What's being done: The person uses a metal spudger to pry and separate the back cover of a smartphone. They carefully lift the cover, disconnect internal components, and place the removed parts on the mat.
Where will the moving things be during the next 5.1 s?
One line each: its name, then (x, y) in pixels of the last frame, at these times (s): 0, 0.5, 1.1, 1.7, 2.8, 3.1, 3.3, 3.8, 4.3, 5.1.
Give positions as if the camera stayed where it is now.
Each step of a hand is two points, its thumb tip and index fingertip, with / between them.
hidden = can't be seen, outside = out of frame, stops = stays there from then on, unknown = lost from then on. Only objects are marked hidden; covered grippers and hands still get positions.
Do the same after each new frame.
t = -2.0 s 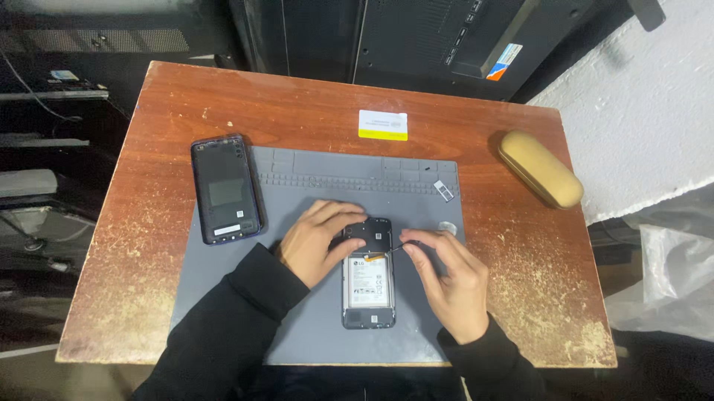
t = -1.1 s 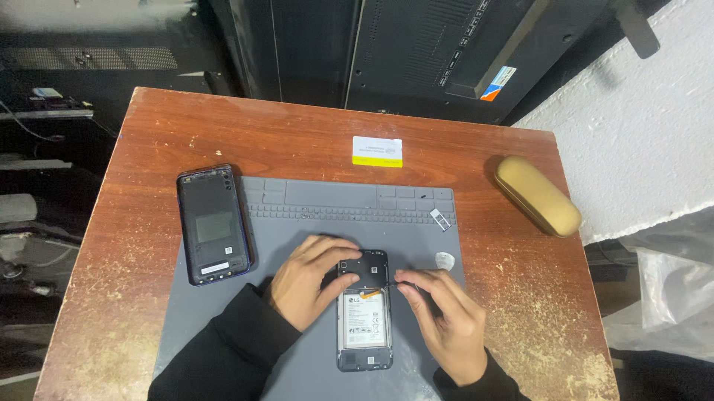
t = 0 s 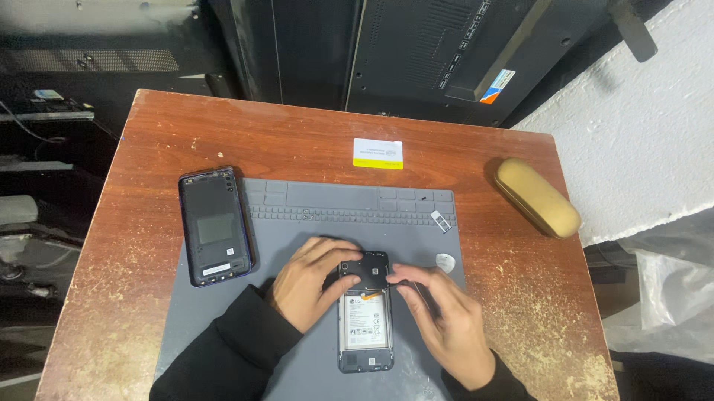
small black precision screwdriver: (406, 284) (401, 284) (393, 283) (405, 283) (391, 285) (400, 282) (400, 284) (414, 286) (424, 285) (419, 266)
left hand: (357, 276)/(361, 259) (358, 276)/(360, 259) (357, 275)/(360, 258) (357, 276)/(361, 259) (376, 290)/(378, 279) (385, 287)/(383, 279) (384, 286)/(380, 283) (385, 276)/(381, 274) (387, 277)/(380, 273) (314, 207)/(311, 208)
right hand: (404, 290)/(396, 278) (402, 290)/(391, 275) (398, 290)/(387, 274) (400, 287)/(388, 278) (392, 293)/(387, 274) (401, 290)/(394, 271) (403, 291)/(390, 269) (400, 288)/(397, 279) (418, 291)/(410, 278) (408, 268)/(404, 262)

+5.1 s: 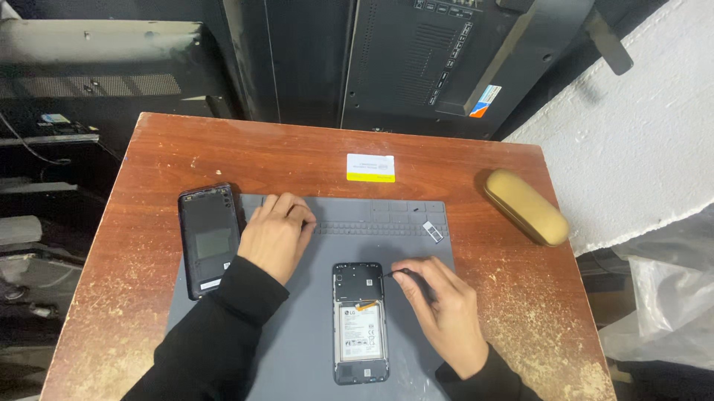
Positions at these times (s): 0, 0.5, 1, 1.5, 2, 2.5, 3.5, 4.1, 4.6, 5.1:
small black precision screwdriver: (411, 275) (406, 270) (405, 270) (404, 270) (396, 268) (393, 270) (386, 268) (382, 275) (388, 268) (390, 269)
left hand: (310, 220)/(307, 222) (366, 265)/(372, 252) (367, 272)/(370, 262) (367, 271)/(370, 265) (367, 271)/(371, 265) (368, 272)/(371, 267) (367, 272)/(372, 266) (367, 271)/(372, 265) (368, 273)/(372, 263) (375, 278)/(376, 274)
right hand: (400, 278)/(396, 272) (398, 272)/(392, 267) (397, 272)/(392, 267) (398, 271)/(393, 265) (391, 271)/(385, 263) (395, 273)/(384, 267) (386, 276)/(378, 254) (378, 282)/(377, 264) (393, 272)/(379, 260) (389, 275)/(379, 262)

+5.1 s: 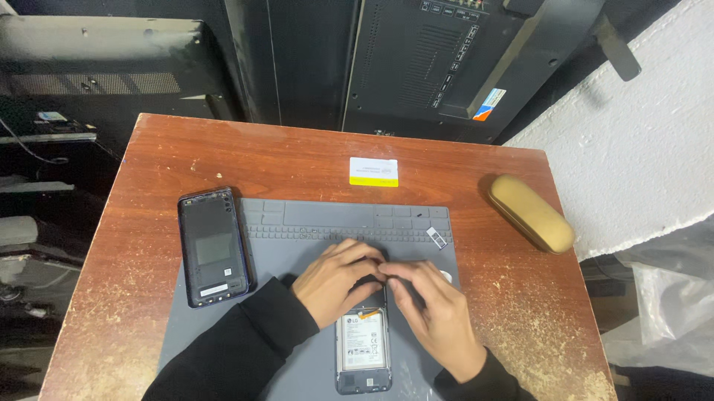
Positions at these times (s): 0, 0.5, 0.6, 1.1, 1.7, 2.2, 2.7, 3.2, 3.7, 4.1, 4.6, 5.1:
small black precision screwdriver: (395, 278) (398, 279) (404, 274) (420, 277) (419, 264) (403, 260) (399, 262) (388, 265) (387, 265) (389, 263) stops
left hand: (378, 286)/(379, 282) (382, 287)/(380, 276) (384, 280)/(378, 278) (385, 279)/(375, 272) (324, 232)/(319, 236) (355, 252)/(352, 252) (373, 273)/(376, 271) (377, 277)/(380, 270) stops
right hand: (394, 284)/(384, 271) (398, 282)/(388, 268) (405, 279)/(391, 265) (413, 277)/(411, 268) (412, 267)/(408, 262) (393, 263)/(389, 256) (393, 262)/(390, 255) (387, 269)/(378, 257) (389, 268)/(383, 253) (395, 268)/(385, 251) (393, 267)/(386, 245) (397, 266)/(384, 255)

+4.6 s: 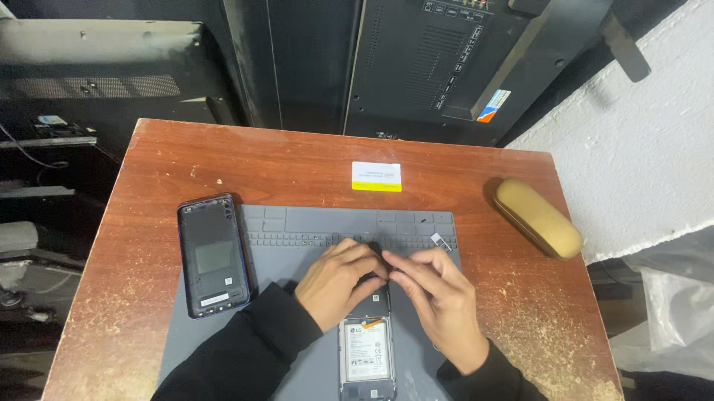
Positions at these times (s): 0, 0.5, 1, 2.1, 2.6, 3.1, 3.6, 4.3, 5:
small black precision screwdriver: (394, 271) (397, 271) (402, 278) (402, 270) (405, 268) (425, 258) (403, 268) (399, 267) (384, 275)
left hand: (384, 281)/(383, 280) (383, 283)/(383, 279) (385, 281)/(380, 278) (382, 278)/(374, 274) (385, 274)/(378, 267) (365, 261)/(356, 262) (321, 240)/(317, 242) (361, 263)/(360, 264) (373, 280)/(374, 279)
right hand: (396, 276)/(389, 254) (401, 276)/(388, 264) (392, 278)/(391, 267) (399, 275)/(390, 260) (402, 274)/(391, 259) (424, 263)/(423, 250) (391, 274)/(389, 263) (390, 271)/(387, 263) (388, 277)/(375, 265)

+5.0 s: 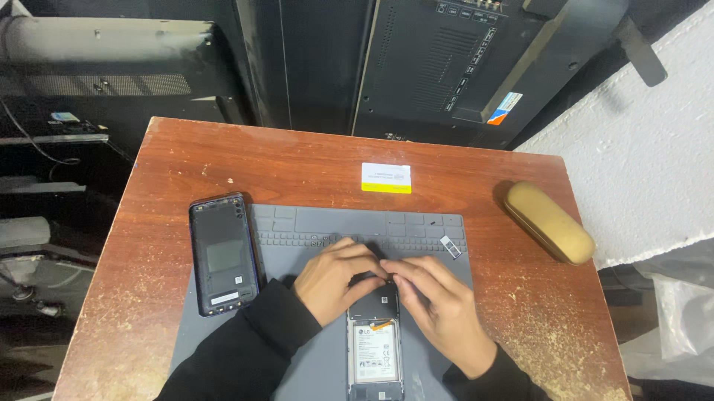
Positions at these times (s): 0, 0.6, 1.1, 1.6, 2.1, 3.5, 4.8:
small black precision screwdriver: (394, 276) (389, 279) (392, 277) (399, 271) (399, 281) (396, 274) (416, 270)
left hand: (381, 281)/(383, 280) (385, 280)/(384, 280) (385, 278)/(387, 279) (381, 273)/(386, 272) (381, 282)/(379, 278) (384, 282)/(380, 277) (373, 273)/(378, 262)
right hand: (398, 279)/(385, 266) (392, 282)/(387, 274) (399, 280)/(385, 261) (401, 278)/(387, 263) (393, 283)/(383, 270) (400, 277)/(387, 259) (410, 274)/(405, 265)

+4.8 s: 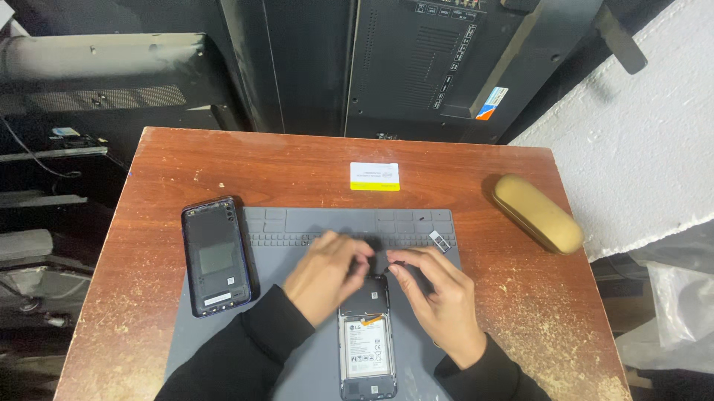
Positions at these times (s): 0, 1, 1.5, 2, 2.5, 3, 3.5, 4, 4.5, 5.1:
small black precision screwdriver: (400, 263) (371, 263) (370, 264) (369, 265) (369, 267) (368, 267) (358, 276) (361, 272) (355, 273) (355, 274)
left hand: (363, 270)/(368, 259) (324, 240)/(329, 235) (352, 273)/(358, 272) stops
right hand: (395, 268)/(390, 259) (363, 269)/(361, 261) (367, 269)/(363, 262) (366, 270)/(362, 263) (366, 272)/(362, 263) (365, 273)/(360, 265) (363, 280)/(357, 264) (369, 274)/(351, 263) (358, 277)/(346, 259) (362, 276)/(352, 264)

